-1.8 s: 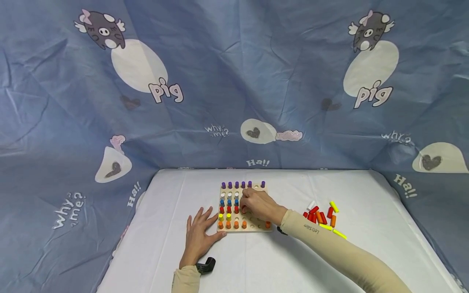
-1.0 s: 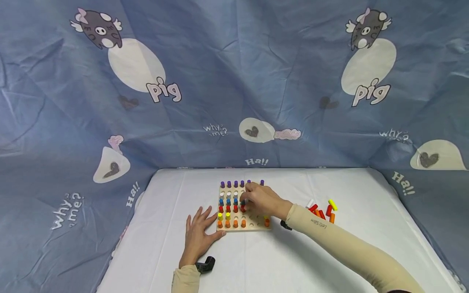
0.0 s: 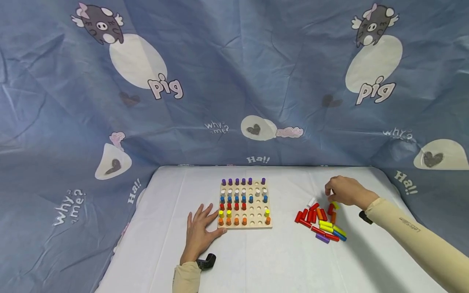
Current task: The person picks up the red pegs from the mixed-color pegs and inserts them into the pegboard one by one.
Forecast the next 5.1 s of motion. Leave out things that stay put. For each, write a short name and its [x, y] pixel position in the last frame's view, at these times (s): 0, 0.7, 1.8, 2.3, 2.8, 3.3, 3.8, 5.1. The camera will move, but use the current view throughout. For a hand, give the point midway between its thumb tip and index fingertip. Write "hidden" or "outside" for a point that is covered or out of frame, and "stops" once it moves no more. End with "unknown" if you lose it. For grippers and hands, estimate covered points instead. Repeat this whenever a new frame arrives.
red peg: [331, 209] [331, 208] [325, 200] [320, 199] [297, 191] [269, 192] [255, 203] [252, 206]
right hand: [323, 199] [326, 207] [325, 203] [319, 202] [293, 192] [264, 190] [249, 204] [245, 207]

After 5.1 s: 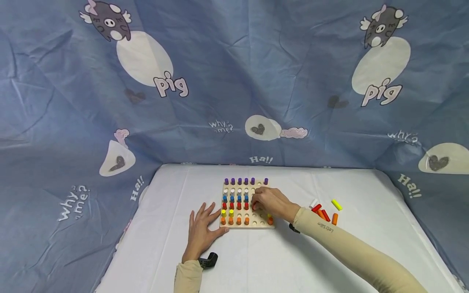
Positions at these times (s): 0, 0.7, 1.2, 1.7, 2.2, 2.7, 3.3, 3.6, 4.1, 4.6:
red peg: [317, 208] [317, 208] [317, 208] [317, 208] [316, 208] [315, 208] [313, 204] [314, 203] [310, 196] [292, 193]
right hand: [248, 207] [248, 205] [278, 192] [312, 205] [310, 207] [310, 207] [312, 205] [311, 202] [303, 193] [286, 190]

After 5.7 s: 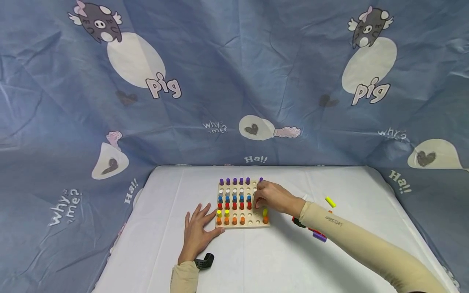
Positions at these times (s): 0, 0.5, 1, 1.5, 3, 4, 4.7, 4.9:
red peg: [321, 211] [321, 211] [321, 211] [321, 211] hidden [321, 211] [318, 205] [317, 199]
right hand: [251, 205] [250, 206] [249, 205] [251, 205] [264, 195] [315, 213] [312, 210] [310, 204]

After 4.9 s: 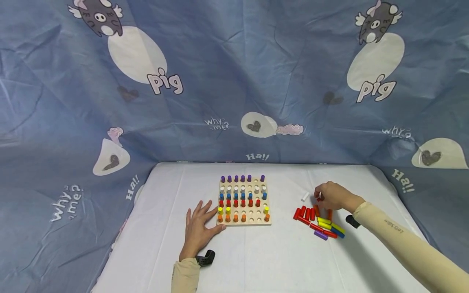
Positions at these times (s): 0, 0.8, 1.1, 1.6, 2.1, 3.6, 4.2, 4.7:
red peg: [320, 198] [296, 192] [288, 194] [275, 197] [266, 202] stops
right hand: [312, 202] [291, 189] [284, 193] [269, 197] [259, 201] [259, 202] [291, 197] [298, 204]

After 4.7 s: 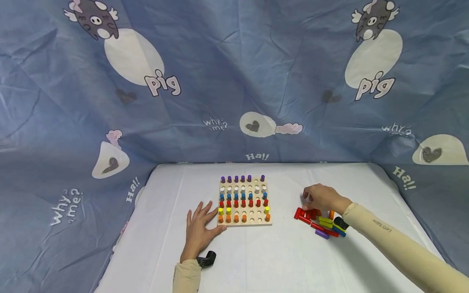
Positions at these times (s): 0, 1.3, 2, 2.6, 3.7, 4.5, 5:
red peg: [303, 212] [298, 211] [293, 194] [256, 181] [227, 181] [223, 184] [223, 184]
red peg: [298, 213] [293, 211] [281, 202] stops
right hand: [298, 204] [294, 211] [291, 196] [250, 177] [221, 180] [216, 185] [216, 185]

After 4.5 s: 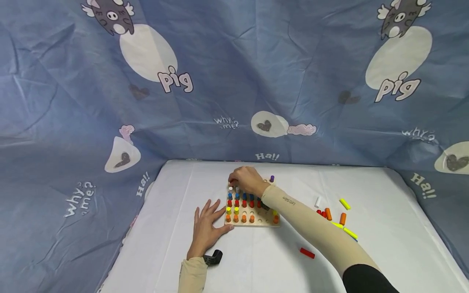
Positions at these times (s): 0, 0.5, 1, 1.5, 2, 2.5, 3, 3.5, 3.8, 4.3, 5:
red peg: [307, 253] [307, 253] [307, 253] [307, 253] [307, 253] [309, 256] [307, 250] [296, 234] [290, 222] [276, 202] [257, 186]
right hand: [225, 183] [225, 183] [226, 179] [245, 189] [282, 234] [298, 251] [292, 247] [284, 230] [282, 219] [270, 200] [251, 183]

